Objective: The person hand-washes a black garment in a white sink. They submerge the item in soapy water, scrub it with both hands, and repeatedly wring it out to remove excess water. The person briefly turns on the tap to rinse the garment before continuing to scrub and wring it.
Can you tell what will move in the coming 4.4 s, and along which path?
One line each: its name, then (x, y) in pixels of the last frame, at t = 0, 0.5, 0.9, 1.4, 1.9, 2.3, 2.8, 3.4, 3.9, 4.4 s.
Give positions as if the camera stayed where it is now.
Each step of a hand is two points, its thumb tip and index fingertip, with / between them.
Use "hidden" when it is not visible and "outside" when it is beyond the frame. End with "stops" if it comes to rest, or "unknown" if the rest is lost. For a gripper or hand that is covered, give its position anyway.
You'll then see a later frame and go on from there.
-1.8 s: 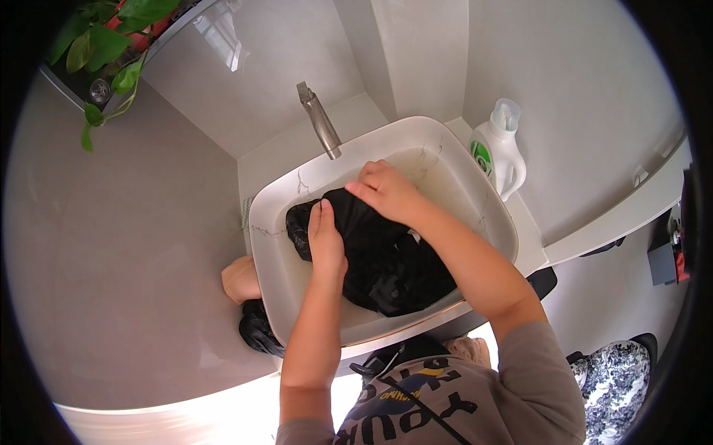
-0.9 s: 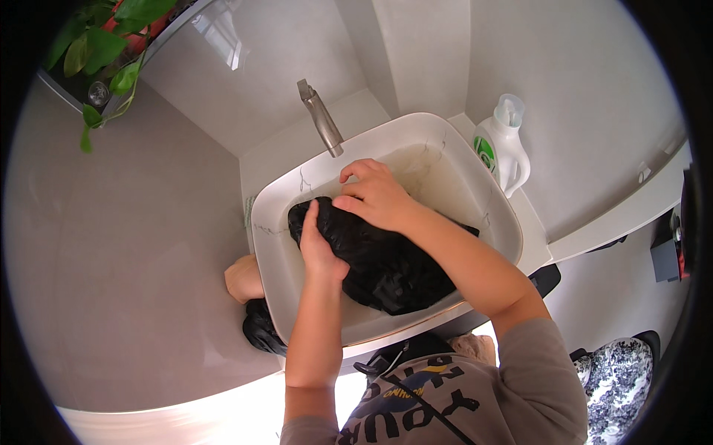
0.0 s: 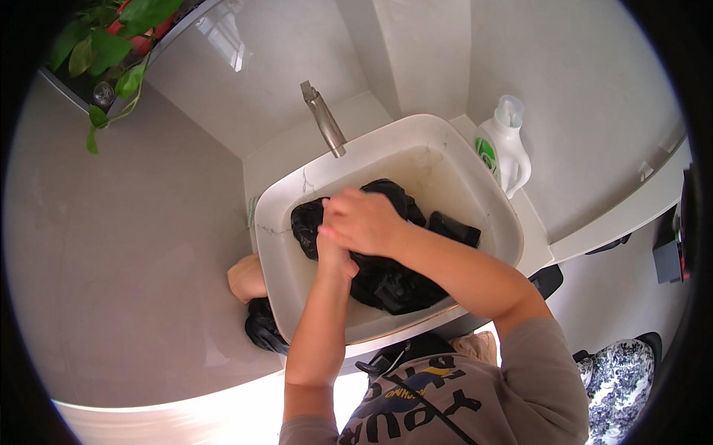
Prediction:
left hand: (324, 202)/(347, 203) (326, 204)/(345, 202) (372, 211)/(361, 207) (336, 199)/(345, 193) (332, 208)/(347, 205) (318, 204)/(337, 201) (341, 201)/(342, 197) (325, 208)/(342, 204) (312, 199)/(344, 196) (354, 206)/(337, 192)
right hand: (324, 232)/(341, 228) (331, 218)/(342, 215) (349, 184)/(361, 196) (354, 177)/(364, 192) (326, 228)/(340, 227) (332, 215)/(348, 212) (357, 172)/(362, 181) (322, 233)/(333, 228) (352, 191)/(352, 188) (355, 176)/(352, 183)

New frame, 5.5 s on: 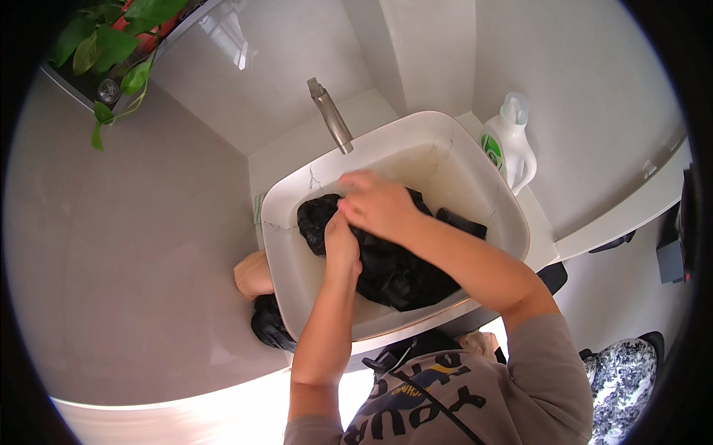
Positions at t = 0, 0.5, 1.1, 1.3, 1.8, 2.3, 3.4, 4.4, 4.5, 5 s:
black garment with white drawstring: (398, 258) (395, 247) (396, 252) (397, 259) (388, 250) (383, 232) (398, 252) (398, 257) (402, 256) (397, 249)
left hand: (341, 204)/(359, 201) (323, 201)/(347, 192) (332, 199)/(345, 193) (336, 203)/(353, 197) (283, 207)/(313, 190) (288, 220)/(278, 204) (330, 202)/(342, 199) (333, 201)/(354, 200) (360, 205)/(363, 206) (325, 203)/(335, 195)
right hand: (344, 209)/(356, 208) (366, 163)/(369, 174) (357, 185)/(375, 187) (340, 205)/(361, 208) (364, 183)/(369, 185) (385, 174)/(367, 167) (363, 187)/(372, 190) (351, 188)/(368, 195) (359, 175)/(375, 190) (365, 179)/(364, 197)

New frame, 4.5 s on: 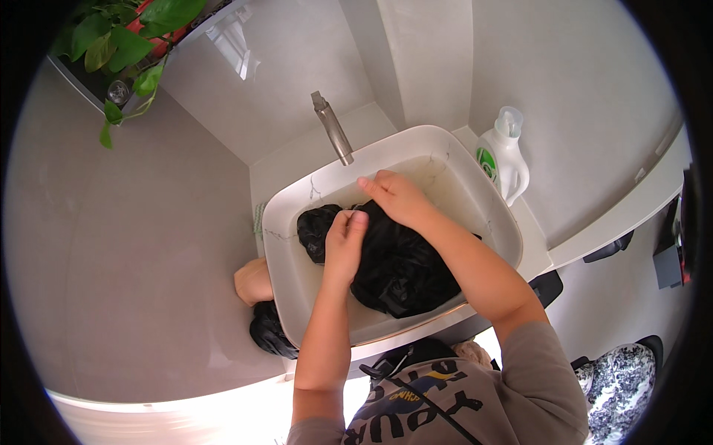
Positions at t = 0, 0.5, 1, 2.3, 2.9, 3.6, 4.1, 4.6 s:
black garment with white drawstring: (401, 261) (396, 255) (400, 267) (391, 250) (403, 261) (396, 260) (396, 255) (392, 253)
left hand: (362, 212)/(364, 213) (328, 210)/(337, 202) (340, 217)/(356, 213) (314, 221)/(327, 214) (331, 215)/(349, 214) (339, 212)/(359, 211) (328, 215)/(340, 208) (318, 213)/(335, 208)
right hand: (361, 183)/(375, 198) (366, 188)/(366, 205) (341, 223)/(353, 224) (369, 182)/(363, 194) (331, 238)/(346, 236) (343, 207)/(361, 212) (357, 206)/(360, 220) (352, 203)/(366, 204)

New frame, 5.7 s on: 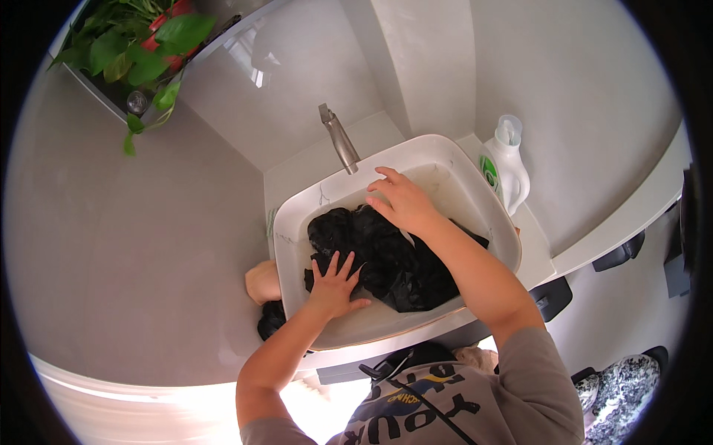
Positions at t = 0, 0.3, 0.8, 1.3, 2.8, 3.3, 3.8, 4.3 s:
black garment with white drawstring: (392, 261) (396, 257) (388, 246) (401, 251) (386, 252) (390, 255) (392, 256) (384, 251)
left hand: (370, 301)/(361, 265) (376, 293)/(363, 257) (356, 277)/(343, 248) (391, 289)/(385, 249) (340, 202)/(348, 203) (333, 213)/(349, 215) (349, 215)/(364, 213) (301, 219)/(311, 215)
right hand: (371, 200)/(375, 191) (373, 259)/(371, 226) (407, 261)/(406, 260) (420, 280)/(415, 264) (364, 209)/(369, 215) (349, 225)/(358, 221) (349, 227)/(358, 225) (392, 237)/(383, 212)

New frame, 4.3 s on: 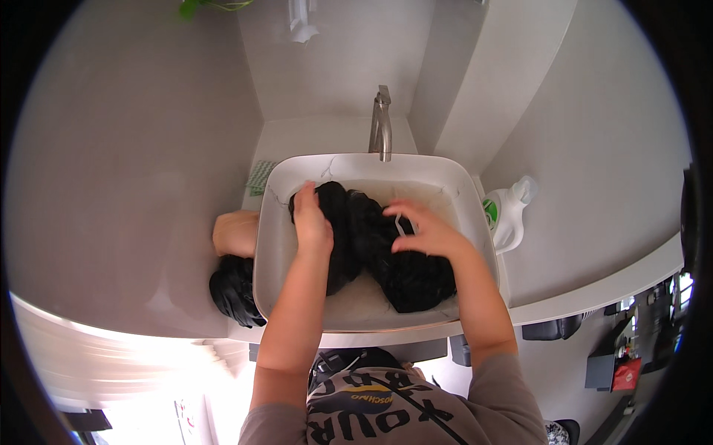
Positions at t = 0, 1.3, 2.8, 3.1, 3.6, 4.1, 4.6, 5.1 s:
left hand: (308, 183)/(316, 183) (360, 197)/(366, 203) (361, 199)/(357, 199) (354, 198)/(361, 203) (357, 204)/(367, 209) (343, 187)/(356, 199) (361, 199)/(357, 207) (353, 202)/(360, 207)
right hand: (393, 237)/(392, 211) (393, 196)/(390, 204) (399, 192)/(389, 193) (372, 203)/(374, 216) (362, 213)/(371, 219) (355, 204)/(363, 213) (382, 188)/(387, 210) (354, 222)/(365, 225)

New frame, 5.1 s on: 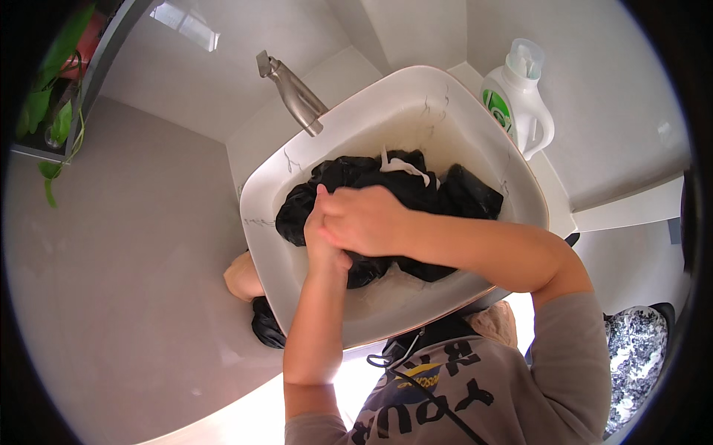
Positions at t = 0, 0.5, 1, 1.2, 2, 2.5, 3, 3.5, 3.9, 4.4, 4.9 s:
black garment with white drawstring: (390, 217) (378, 228) (373, 224) (375, 214) (379, 225) (385, 218) (388, 213) (384, 218) (386, 221) (389, 216) (392, 217)
left hand: (319, 192)/(335, 188) (267, 190)/(288, 220) (247, 200)/(271, 234) (233, 215)/(261, 249) (276, 201)/(299, 199) (305, 188)/(318, 179) (320, 193)/(336, 185) (292, 196)/(296, 183) (311, 192)/(323, 203) (325, 193)/(344, 187) (323, 197)/(337, 191)
right hand: (324, 223)/(340, 216) (353, 198)/(353, 146) (383, 180)/(399, 171) (407, 119)/(428, 129) (347, 187)/(334, 173) (332, 178)/(349, 179) (326, 218)/(344, 214) (335, 173)/(367, 183) (338, 172)/(361, 182) (323, 218)/(344, 213) (322, 231)/(343, 221)

